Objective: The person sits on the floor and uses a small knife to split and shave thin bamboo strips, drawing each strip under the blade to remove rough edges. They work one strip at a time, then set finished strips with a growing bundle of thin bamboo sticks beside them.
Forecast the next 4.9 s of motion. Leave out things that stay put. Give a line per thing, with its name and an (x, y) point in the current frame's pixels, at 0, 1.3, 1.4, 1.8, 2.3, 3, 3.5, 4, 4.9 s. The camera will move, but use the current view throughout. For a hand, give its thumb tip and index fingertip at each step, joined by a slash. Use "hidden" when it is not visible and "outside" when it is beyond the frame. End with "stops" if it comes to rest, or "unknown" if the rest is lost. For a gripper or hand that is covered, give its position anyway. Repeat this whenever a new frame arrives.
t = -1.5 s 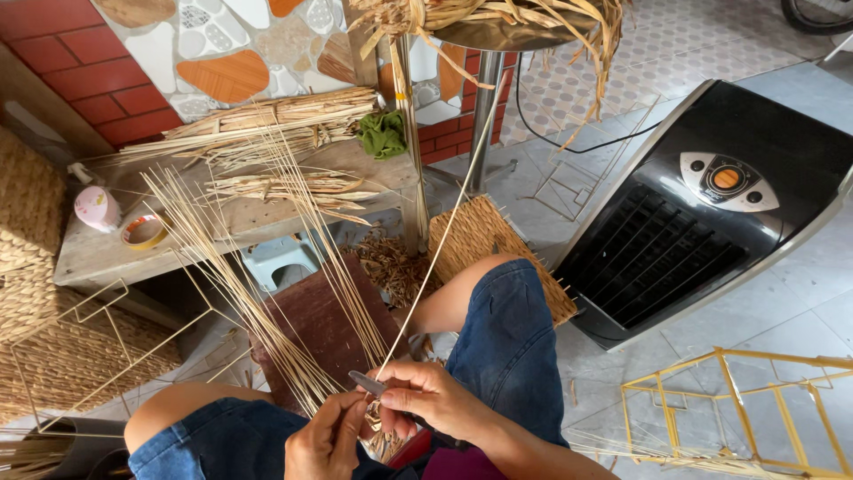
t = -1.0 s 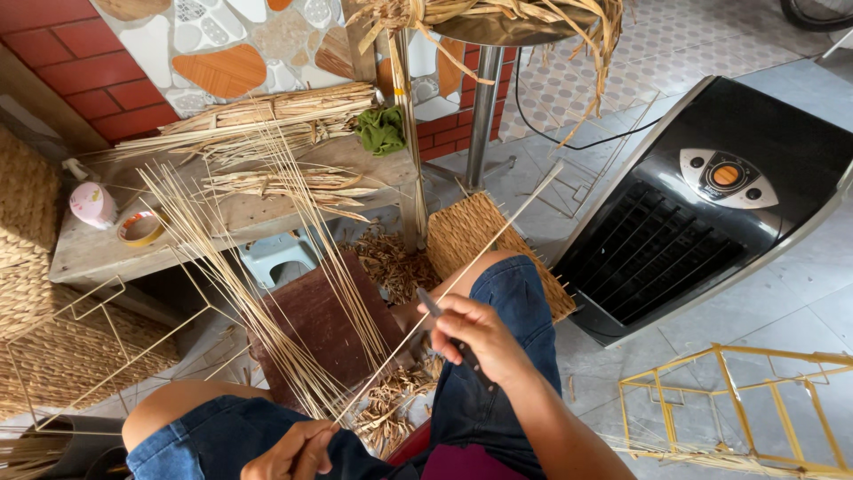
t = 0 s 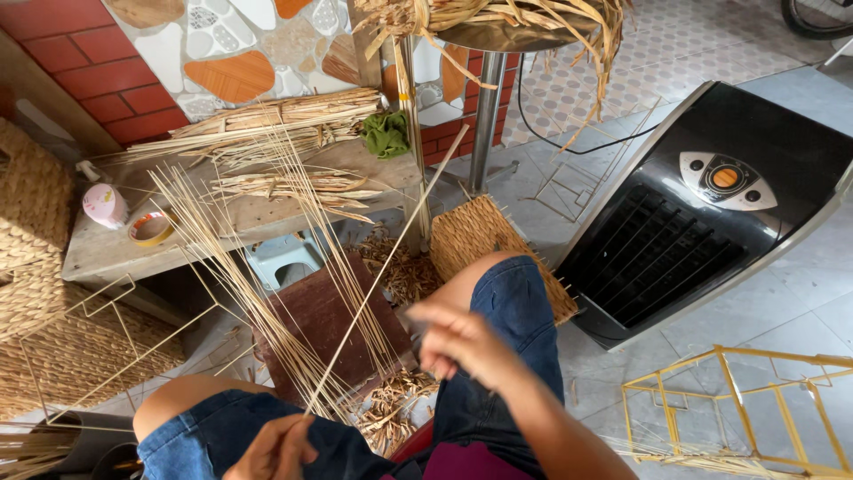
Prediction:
small black-handled knife: (446, 349) (524, 295) (537, 288) (446, 351) (397, 416) (491, 312) (506, 302) (410, 396) (512, 304)
thin bamboo strip: (367, 304) (398, 363) (393, 366) (373, 309) (421, 309) (393, 353) (293, 361) (382, 368) (332, 396)
left hand: (299, 423)/(302, 417) (295, 453)/(297, 447) (290, 457)/(293, 451) (297, 436)/(304, 432) (351, 424)/(350, 414) (292, 455)/(292, 447) (255, 450)/(258, 450) (344, 436)/(347, 428) (295, 474)/(305, 464)
right hand: (431, 335)/(413, 315) (516, 266)/(506, 251) (531, 260)/(522, 245) (429, 339)/(409, 318) (377, 405)/(355, 395) (480, 287)/(466, 273) (497, 274)/(485, 258) (392, 385)/(369, 376) (500, 283)/(486, 269)

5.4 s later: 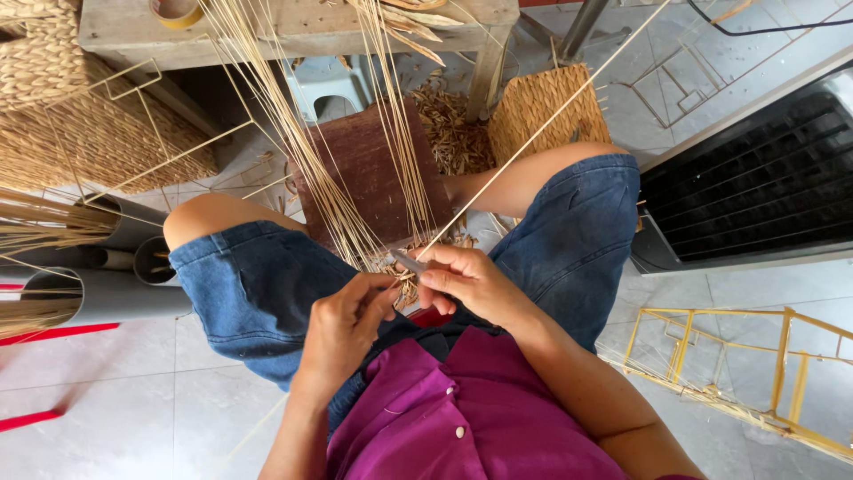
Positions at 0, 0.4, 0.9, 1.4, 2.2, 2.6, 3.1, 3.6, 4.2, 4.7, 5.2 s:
small black-handled knife: (437, 280) (525, 225) (611, 196) (439, 268) (626, 195) (439, 276) (527, 221) (602, 197) (503, 229) (565, 201) (537, 209)
thin bamboo strip: (440, 236) (436, 245) (368, 257) (448, 228) (368, 229) (444, 233) (427, 246) (359, 245) (421, 244) (160, 277) (208, 239)
left hand: (390, 294)/(391, 282) (357, 311)/(361, 304) (304, 315)/(311, 310) (394, 285)/(394, 282) (315, 294)/(322, 287) (396, 284)/(401, 277) (358, 303)/(364, 299) (320, 295)/(329, 292) (364, 293)/(369, 290) (170, 297)/(190, 287) unknown
right hand: (426, 275)/(405, 257) (518, 201)/(500, 187) (622, 161)/(617, 138) (436, 263)/(416, 249) (630, 161)/(627, 131) (433, 273)/(410, 251) (522, 198)/(507, 184) (606, 166)/(596, 145) (495, 208)/(478, 196) (571, 171)/(561, 154) (536, 178)/(521, 165)

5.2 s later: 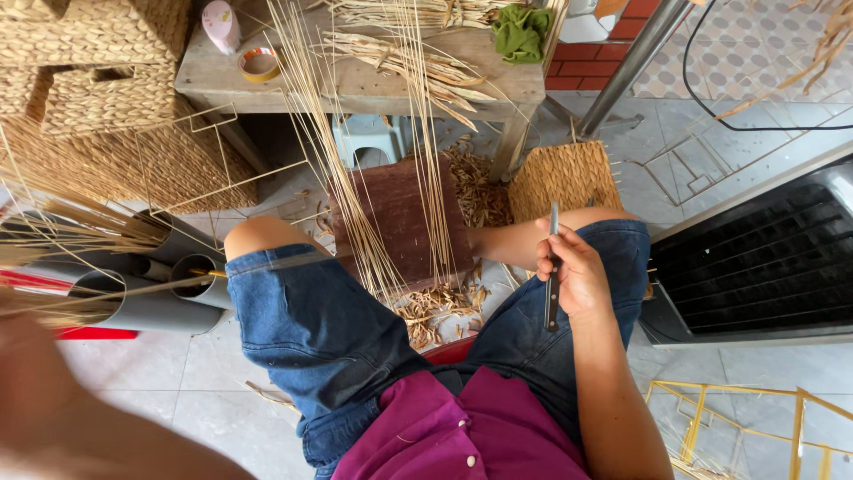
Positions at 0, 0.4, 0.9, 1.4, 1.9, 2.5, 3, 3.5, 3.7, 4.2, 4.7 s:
small black-handled knife: (553, 267) (514, 324) (504, 304) (519, 300) (518, 305) (509, 305) (485, 325) (518, 307) (548, 286) (638, 269) (490, 318)
thin bamboo strip: (259, 259) (302, 234) (435, 268) (483, 274) (472, 261) (492, 269) (488, 257) (488, 274) (471, 287) (425, 320) (451, 281)
right hand: (553, 239)/(540, 225) (494, 311)/(473, 304) (500, 285)/(487, 255) (517, 281)/(505, 253) (506, 295)/(517, 247) (504, 304)/(497, 272) (481, 319)/(480, 262) (513, 287)/(500, 258) (547, 265)/(538, 236) (658, 240)/(662, 210) (481, 306)/(468, 267)

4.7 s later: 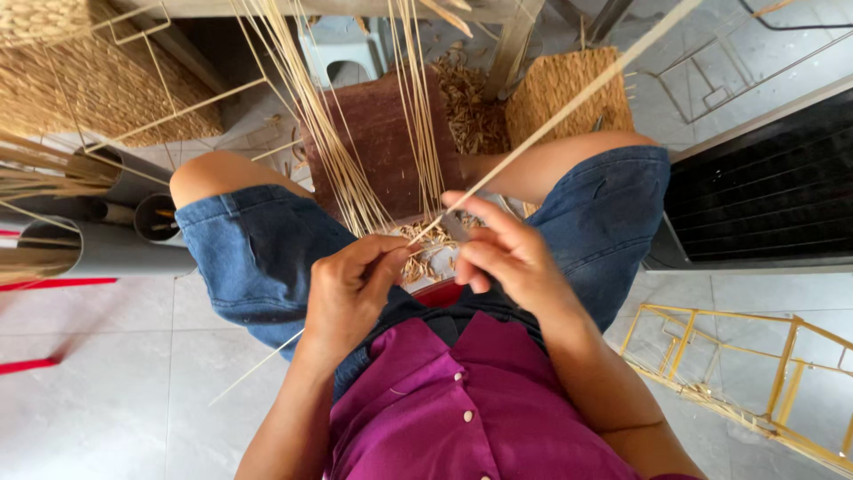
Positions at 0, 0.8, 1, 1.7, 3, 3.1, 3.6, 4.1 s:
small black-handled knife: (486, 256) (575, 204) (615, 191) (449, 262) (575, 205) (518, 236) (489, 243) (596, 195)
thin bamboo strip: (443, 216) (423, 236) (395, 244) (445, 231) (391, 216) (404, 215) (447, 222) (408, 234)
left hand: (400, 254)/(405, 245) (359, 276)/(366, 268) (333, 279)/(340, 274) (404, 268)/(410, 259) (349, 265)/(357, 254) (372, 258)/(377, 244) (398, 263)/(404, 256) (343, 275)/(348, 268)
right hand: (476, 243)/(461, 200) (578, 179)/(569, 150) (625, 163)/(622, 135) (436, 254)/(417, 231) (574, 178)/(562, 152) (509, 214)/(490, 184) (478, 222)/(457, 203) (604, 169)/(595, 140)

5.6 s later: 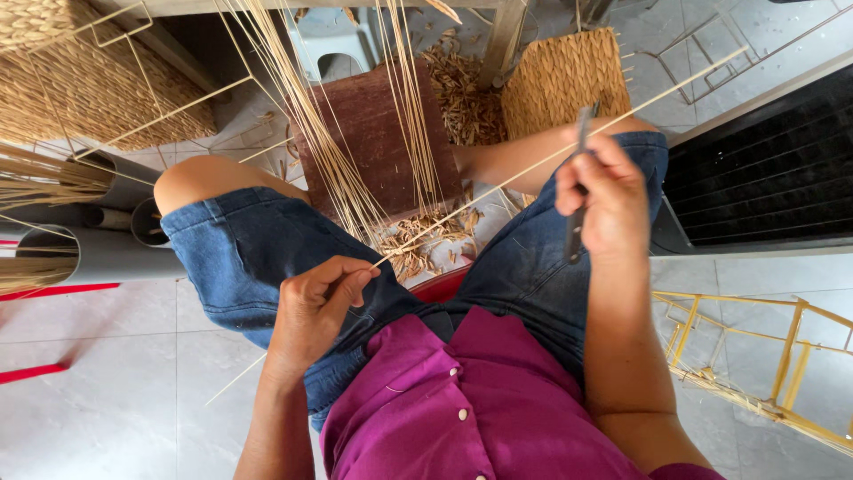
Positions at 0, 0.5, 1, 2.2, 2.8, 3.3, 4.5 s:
small black-handled knife: (580, 187) (588, 185) (506, 238) (498, 245) (481, 249) (454, 315) (472, 248)
thin bamboo strip: (467, 205) (403, 190) (491, 177) (474, 185) (472, 186) (430, 193) (452, 186)
left hand: (367, 275)/(371, 273) (355, 258)/(366, 256) (383, 274)/(394, 272) (390, 269)/(400, 265) (393, 269)/(403, 266) (381, 259)/(393, 258) (396, 257)/(406, 254)
right hand: (582, 158)/(573, 135) (592, 161)/(601, 115) (490, 230)/(495, 171) (494, 226)/(495, 172) (478, 240)/(463, 208) (441, 320)/(408, 309) (458, 241)/(445, 199)

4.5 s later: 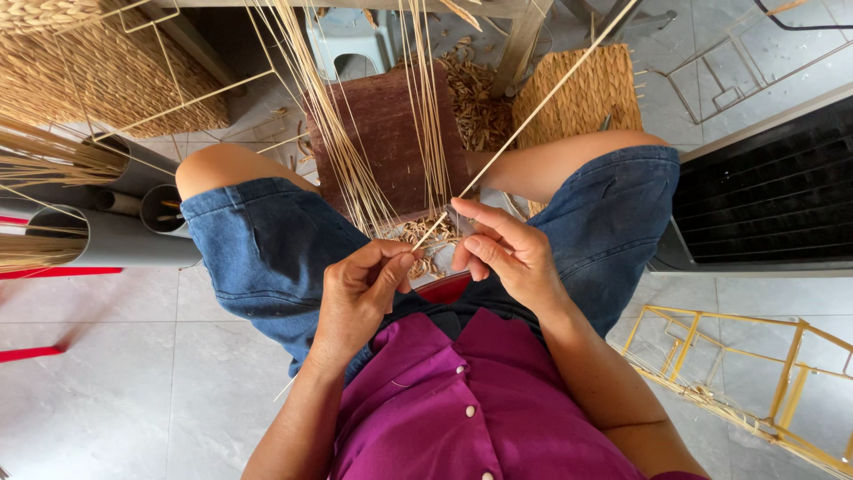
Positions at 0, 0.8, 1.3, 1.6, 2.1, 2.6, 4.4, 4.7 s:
small black-handled knife: (482, 251) (483, 249) (518, 225) (580, 193) (606, 187) (527, 227) (510, 238) (539, 211)
thin bamboo strip: (467, 189) (433, 181) (490, 191) (438, 211) (169, 150) (382, 57) hidden hidden
left hand: (407, 255)/(417, 253) (390, 246)/(401, 242) (377, 268)/(385, 262) (328, 271)/(336, 264) (172, 167)/(185, 157) (381, 10)/(384, 16) unknown
right hand: (469, 243)/(459, 202) (471, 253)/(450, 203) (514, 200)/(498, 178) (586, 169)/(579, 143) (623, 157)/(621, 137) (525, 198)/(513, 191) (501, 212)/(486, 196) (537, 193)/(520, 164)

